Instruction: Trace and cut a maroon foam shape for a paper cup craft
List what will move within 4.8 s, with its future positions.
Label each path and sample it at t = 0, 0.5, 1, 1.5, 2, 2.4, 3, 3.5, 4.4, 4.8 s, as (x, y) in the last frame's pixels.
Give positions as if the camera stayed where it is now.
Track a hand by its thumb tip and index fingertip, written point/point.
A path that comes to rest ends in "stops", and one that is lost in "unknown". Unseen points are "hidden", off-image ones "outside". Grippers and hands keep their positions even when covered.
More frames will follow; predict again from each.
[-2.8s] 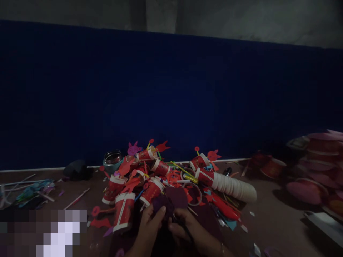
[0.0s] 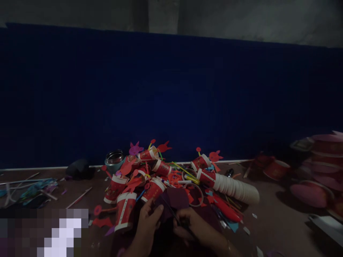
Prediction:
black-handled scissors: (178, 220) (177, 220) (177, 220) (183, 208) (182, 210) (175, 221) stops
small maroon foam piece: (162, 206) (164, 209) (165, 213) (168, 214) (168, 207) (161, 199) stops
left hand: (166, 204)/(161, 202) (167, 206)/(163, 203) (168, 209)/(166, 207) (173, 217)/(169, 213) (170, 209)/(166, 211) (163, 202)/(158, 207) (164, 202)/(159, 209) (164, 203)/(160, 213) (165, 205)/(164, 217) (165, 205)/(163, 218)
right hand: (171, 232)/(177, 232) (170, 233)/(177, 231) (170, 233)/(176, 230) (173, 213)/(177, 211) (173, 213)/(176, 215) (169, 232)/(170, 228) (168, 227)/(173, 228) (166, 229)/(174, 228) (172, 232)/(170, 227) (171, 233)/(171, 228)

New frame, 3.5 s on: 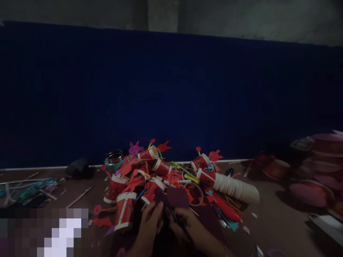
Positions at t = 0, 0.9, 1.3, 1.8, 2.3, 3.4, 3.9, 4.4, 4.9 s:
small maroon foam piece: (162, 199) (162, 202) (161, 201) (161, 201) (162, 200) (164, 204) (164, 206) (165, 208) (166, 211)
left hand: (164, 203)/(160, 212) (165, 204)/(163, 217) (164, 205)/(163, 218) (165, 204)/(162, 218) (163, 205)/(161, 208) (167, 206)/(164, 215) (169, 207)/(167, 215) (170, 208)/(170, 215) (171, 211)/(169, 220)
right hand: (166, 228)/(173, 228) (172, 232)/(170, 227) (171, 233)/(171, 228) (170, 230)/(173, 228) (168, 231)/(173, 229) (169, 233)/(175, 229) (170, 232)/(176, 229) (171, 234)/(178, 229) (173, 235)/(178, 230)

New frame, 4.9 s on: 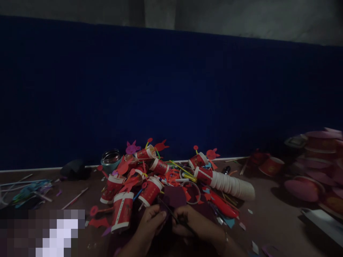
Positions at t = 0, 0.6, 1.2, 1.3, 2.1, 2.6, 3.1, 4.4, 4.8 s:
black-handled scissors: (176, 218) (178, 213) (179, 208) (178, 209) (174, 220) stops
small maroon foam piece: (164, 210) (166, 216) (165, 206) (163, 205) (161, 205) (161, 205) (160, 204) (162, 207) (162, 207)
left hand: (169, 210)/(166, 219) (176, 230)/(169, 237) (170, 209)/(166, 209) (167, 205)/(163, 204) (163, 203)/(157, 203) (163, 203)/(157, 204) (163, 203)/(158, 205) (165, 205)/(163, 205) (165, 206)/(164, 205)
right hand: (170, 234)/(176, 229) (170, 220)/(173, 217) (169, 211)/(173, 211) (168, 216)/(172, 214) (168, 232)/(170, 230) (169, 231)/(171, 230) (169, 232)/(173, 229) (167, 232)/(172, 230) (166, 231)/(172, 229)

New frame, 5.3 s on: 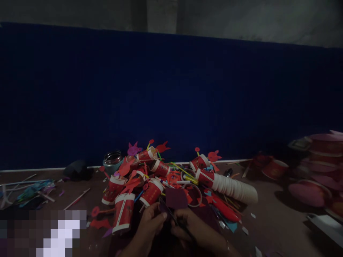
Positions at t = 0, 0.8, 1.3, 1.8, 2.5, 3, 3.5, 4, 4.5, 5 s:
black-handled scissors: (176, 222) (179, 212) (181, 210) (182, 208) (182, 202) (177, 212) stops
small maroon foam piece: (165, 210) (161, 215) (162, 214) (169, 206) (162, 200) (167, 201) stops
left hand: (169, 212)/(166, 209) (158, 224)/(153, 222) (162, 220)/(161, 219) (170, 206)/(163, 213) (162, 196)/(159, 201) (168, 201)/(164, 205) (170, 203)/(163, 209) (170, 202)/(163, 208) (169, 203)/(164, 207) (167, 201)/(165, 206)
right hand: (169, 233)/(174, 230) (174, 220)/(174, 220) unknown

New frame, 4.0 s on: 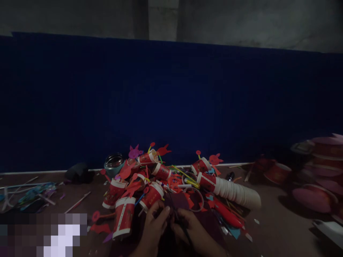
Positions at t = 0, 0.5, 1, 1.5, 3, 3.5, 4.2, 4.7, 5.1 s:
black-handled scissors: (178, 218) (178, 217) (178, 219) (178, 218) (178, 218) (178, 219) (179, 219) (180, 221) (190, 200)
left hand: (171, 207)/(164, 213) (170, 207)/(165, 211) (168, 206)/(166, 210) (169, 207)/(166, 212) (168, 205)/(165, 214) (166, 205)/(164, 214) (169, 205)/(166, 215) (169, 207)/(165, 215) (168, 208)/(168, 220)
right hand: (169, 224)/(174, 227) (170, 222)/(175, 228) (169, 225)/(175, 228) (170, 223)/(175, 229) (170, 224)/(177, 229) (169, 227)/(176, 230) (174, 230)/(177, 231) (176, 233)/(180, 234) (184, 204)/(184, 203)

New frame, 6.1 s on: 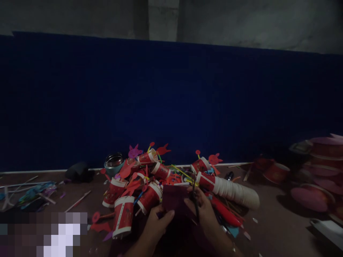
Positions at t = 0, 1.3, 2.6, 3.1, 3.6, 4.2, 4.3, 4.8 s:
black-handled scissors: (195, 197) (184, 210) (185, 213) (186, 212) (185, 211) stops
maroon foam square: (176, 199) (168, 198) stops
left hand: (174, 209)/(171, 208) (167, 204)/(164, 208) (166, 203)/(164, 202) (167, 204)/(167, 206) (168, 203)/(167, 206) (169, 203)/(168, 209) (169, 203)/(169, 208) (169, 203)/(169, 200)
right hand: (184, 199)/(188, 191) (174, 214)/(177, 215) (172, 218)/(174, 210) (174, 216)/(177, 217) (173, 217)/(176, 215) (174, 214)/(179, 216) stops

